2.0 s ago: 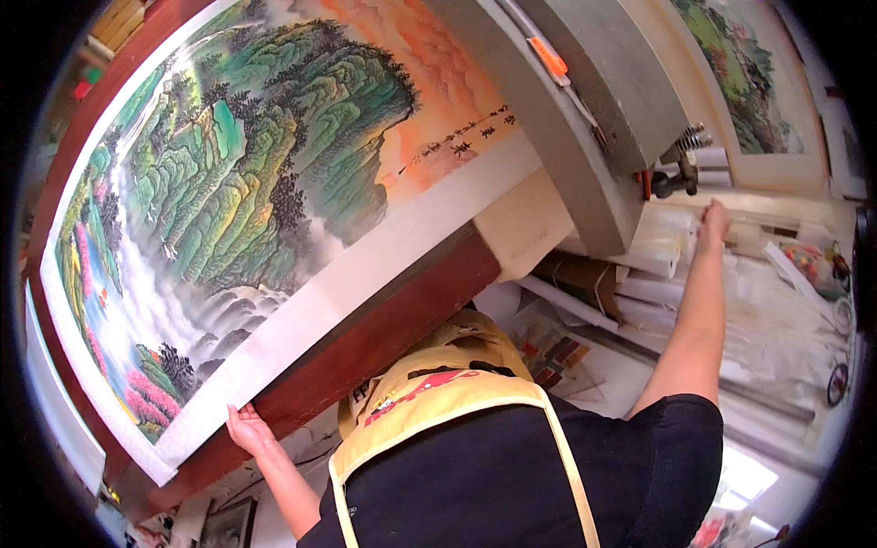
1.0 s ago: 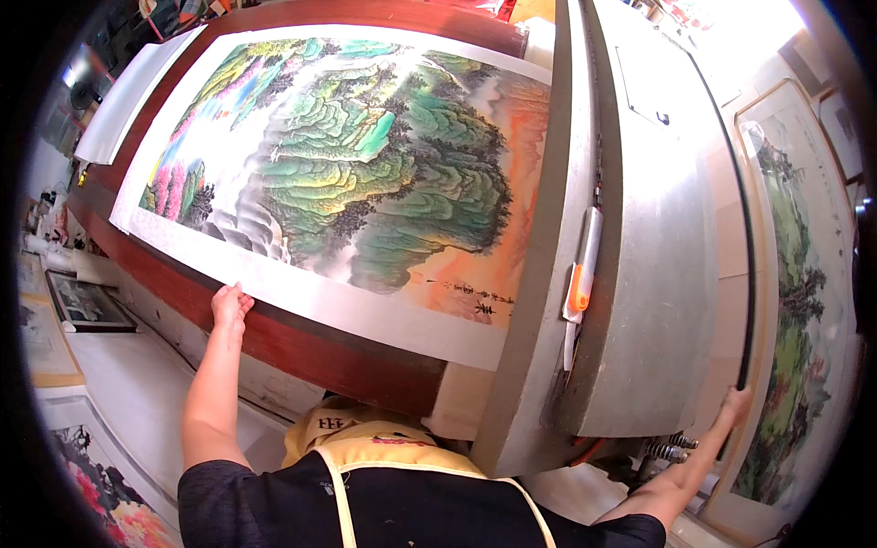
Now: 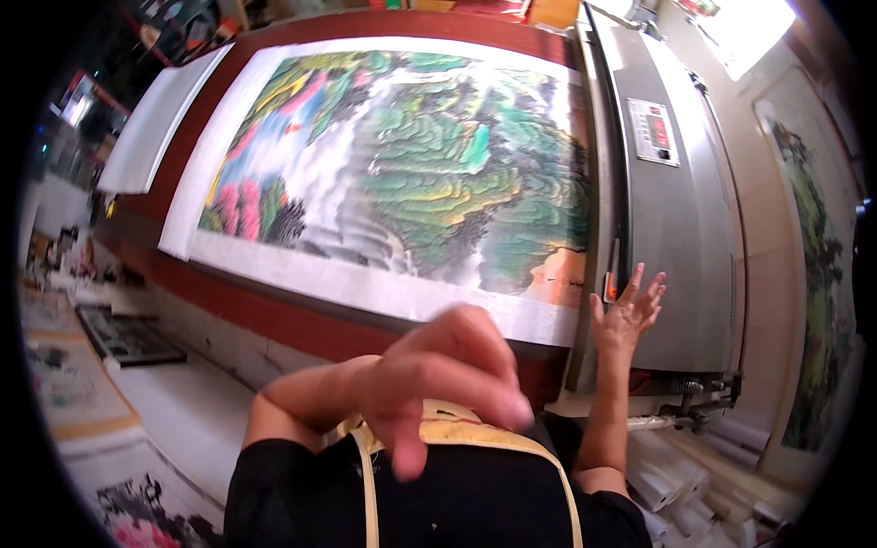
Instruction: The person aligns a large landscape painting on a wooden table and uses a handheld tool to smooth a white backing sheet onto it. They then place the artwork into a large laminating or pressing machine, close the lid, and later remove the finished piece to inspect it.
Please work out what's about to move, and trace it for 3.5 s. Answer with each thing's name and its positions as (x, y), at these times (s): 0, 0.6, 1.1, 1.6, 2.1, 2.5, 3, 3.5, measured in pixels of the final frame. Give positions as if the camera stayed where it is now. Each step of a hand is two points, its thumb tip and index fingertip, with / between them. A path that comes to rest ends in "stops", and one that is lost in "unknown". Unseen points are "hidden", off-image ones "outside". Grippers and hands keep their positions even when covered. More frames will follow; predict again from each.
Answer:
grey metal press lid: (671, 219) (655, 201) stops
left hand: (408, 460)/(497, 408) outside (375, 547)/(386, 530) (313, 416)/(315, 421) (380, 463)/(381, 469) (348, 444)/(359, 450) (289, 368)/(266, 361) (329, 298)/(305, 278)
right hand: (602, 299)/(649, 266) (589, 293)/(628, 263) (592, 293)/(627, 262) (499, 242)/(506, 214) (420, 170)/(427, 163) (415, 173)/(419, 175) (398, 424)/(388, 423) (552, 379)/(565, 344)

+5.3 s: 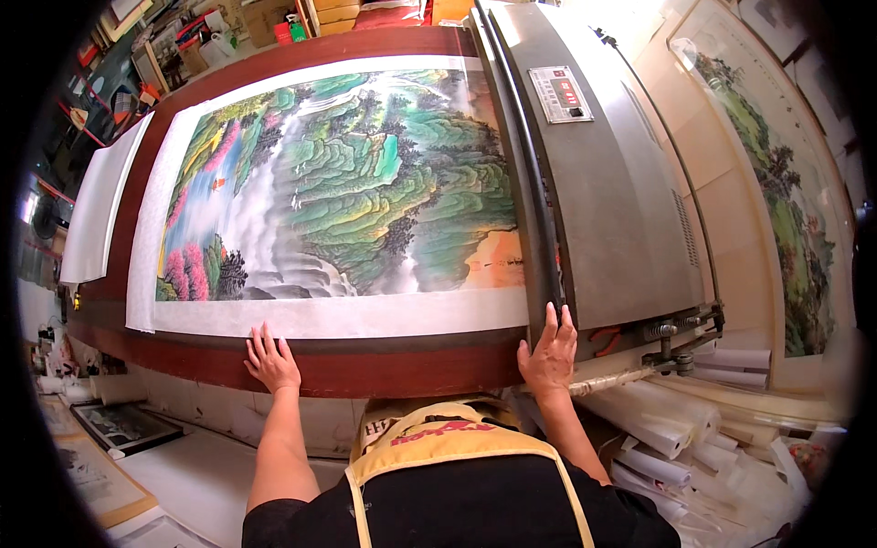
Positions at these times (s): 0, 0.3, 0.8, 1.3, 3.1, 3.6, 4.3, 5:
large landscape painting with white border: (343, 192) (343, 192) (343, 192) (343, 192) (385, 248) (395, 247) (345, 206) (300, 203)
grey metal press lid: (610, 185) (610, 185) (611, 192) (616, 195) (683, 264) (683, 264) (683, 264) (566, 228)
long black press lever bar: (530, 151) (530, 151) (574, 144) (746, 146) hidden hidden hidden (631, 146)
left hand: (279, 340)/(264, 324) (279, 341)/(264, 325) (261, 349)/(257, 347) (257, 351)/(277, 362) (187, 346)/(181, 328) (190, 343)/(186, 332) (228, 331)/(230, 330) (222, 328)/(225, 327)
right hand: (527, 344)/(554, 305) (532, 344)/(568, 309) (594, 308)/(624, 314) (775, 278)/(796, 277) (581, 320)/(579, 321) (581, 316)/(582, 322) (489, 340)/(497, 343) (692, 354)/(710, 347)

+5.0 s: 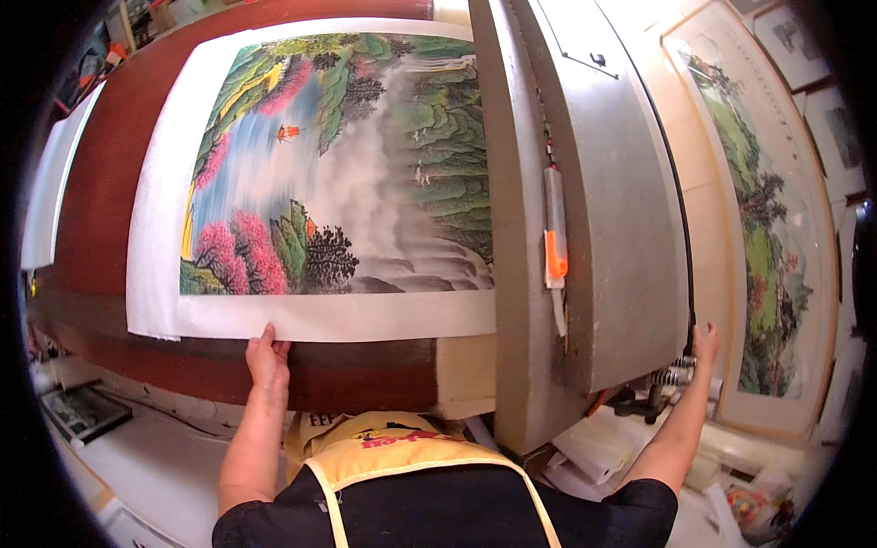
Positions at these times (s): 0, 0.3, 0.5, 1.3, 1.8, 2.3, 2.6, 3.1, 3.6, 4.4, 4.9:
large landscape painting with white border: (363, 171) (351, 173) (346, 174) (299, 179) stops
grey metal press lid: (603, 219) (591, 205) (593, 202) (532, 192) (551, 178) (573, 192) stops
long black press lever bar: (669, 164) (659, 138) (673, 138) (609, 148) (445, 116) (456, 112) stops
left hand: (268, 324)/(269, 321) (256, 326)/(263, 325) (225, 328)/(232, 328) (234, 349)/(205, 329) (232, 392)/(225, 387) (258, 381)/(257, 387) (258, 379)/(257, 386) (258, 378)/(257, 384) (259, 377)/(257, 384) (260, 381)/(257, 388) (258, 424)/(250, 428)
right hand: (698, 329)/(709, 325) (680, 314)/(691, 310) (709, 316)/(719, 310) (610, 326)/(654, 272) (431, 320)/(469, 279) (436, 315)/(475, 278) (439, 315)/(478, 279) unknown

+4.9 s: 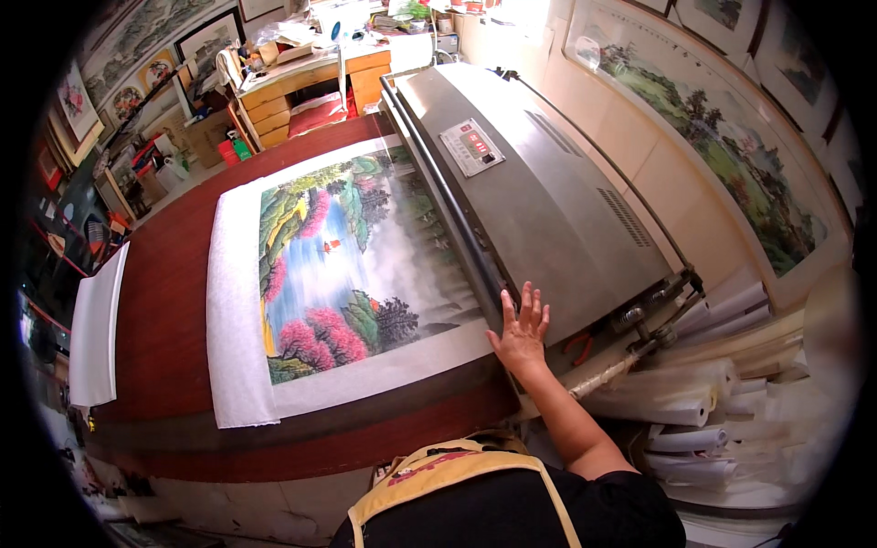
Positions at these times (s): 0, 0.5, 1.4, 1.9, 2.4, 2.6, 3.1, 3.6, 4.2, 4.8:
left hand: (360, 490)/(352, 497) (314, 431)/(283, 418) (315, 428)/(298, 413) (314, 429)/(297, 413) unknown

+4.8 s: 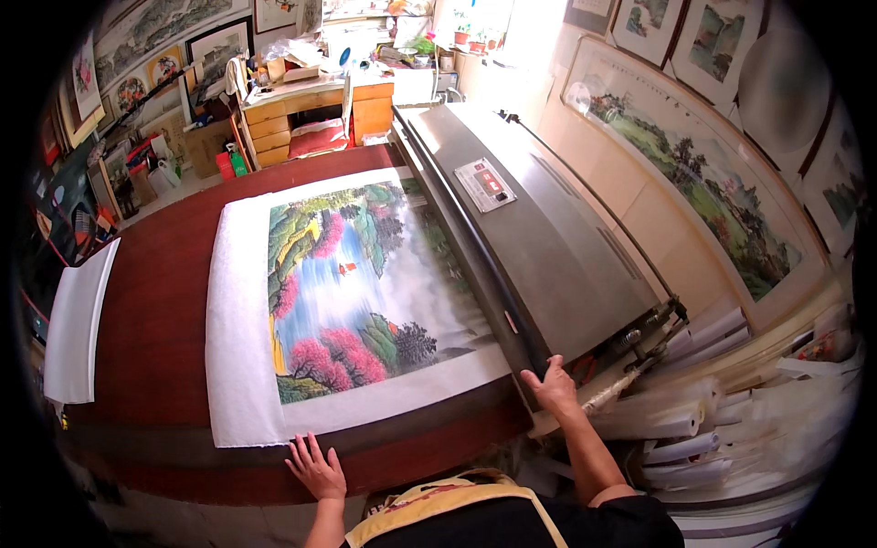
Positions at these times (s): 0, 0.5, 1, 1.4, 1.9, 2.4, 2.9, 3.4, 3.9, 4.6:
large landscape painting with white border: (363, 295) (363, 295) (363, 295) (363, 295) (391, 281) (405, 290) (410, 296) (400, 303) (356, 308) (323, 314)
grey metal press lid: (548, 240) (547, 235) (557, 235) (555, 235) (583, 237) (583, 237) (583, 237) (583, 237) (583, 237) (493, 253)
long black press lever bar: (469, 226) (572, 162) (633, 154) (599, 184) (616, 183) (616, 183) (616, 183) (616, 183) (616, 183) (514, 180)
left hand: (330, 451)/(308, 434) (328, 459)/(307, 440) (309, 461)/(283, 453) (301, 472)/(271, 479) (251, 449)/(253, 453) (221, 424)/(228, 424) (227, 399)/(221, 403) (245, 395)/(245, 396) (267, 390)/(267, 391) (268, 422)/(268, 433)
right hand: (528, 368)/(556, 357) (655, 280)/(680, 266) (708, 247)/(720, 242) (675, 288)/(683, 290) (678, 371)/(679, 373) (551, 355)/(551, 357) (552, 345)/(553, 352) (576, 370)/(572, 370) (686, 355)/(686, 361) (633, 306)/(642, 294)

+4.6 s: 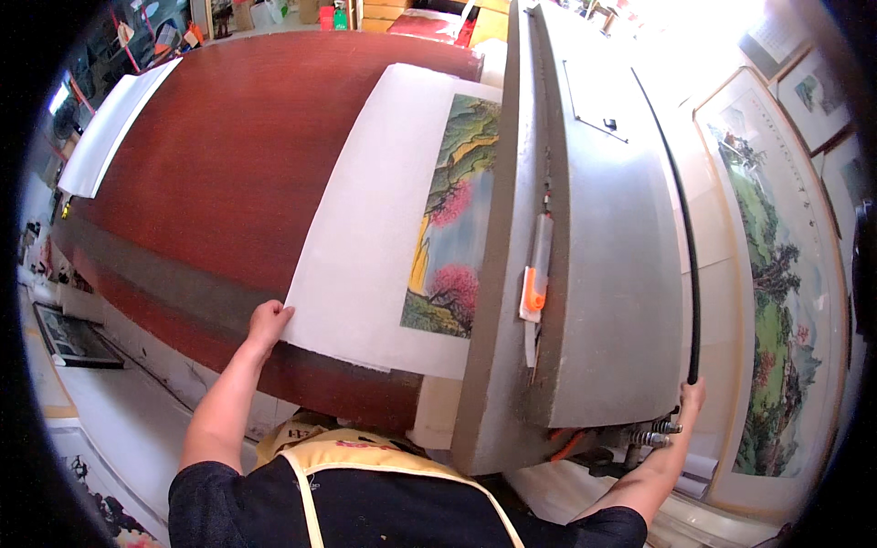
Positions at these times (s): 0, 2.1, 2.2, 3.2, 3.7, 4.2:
grey metal press lid: (596, 247) (576, 249) stops
long black press lever bar: (684, 212) (486, 167) stops
right hand: (683, 381)/(695, 376) (428, 328)/(469, 298) stops

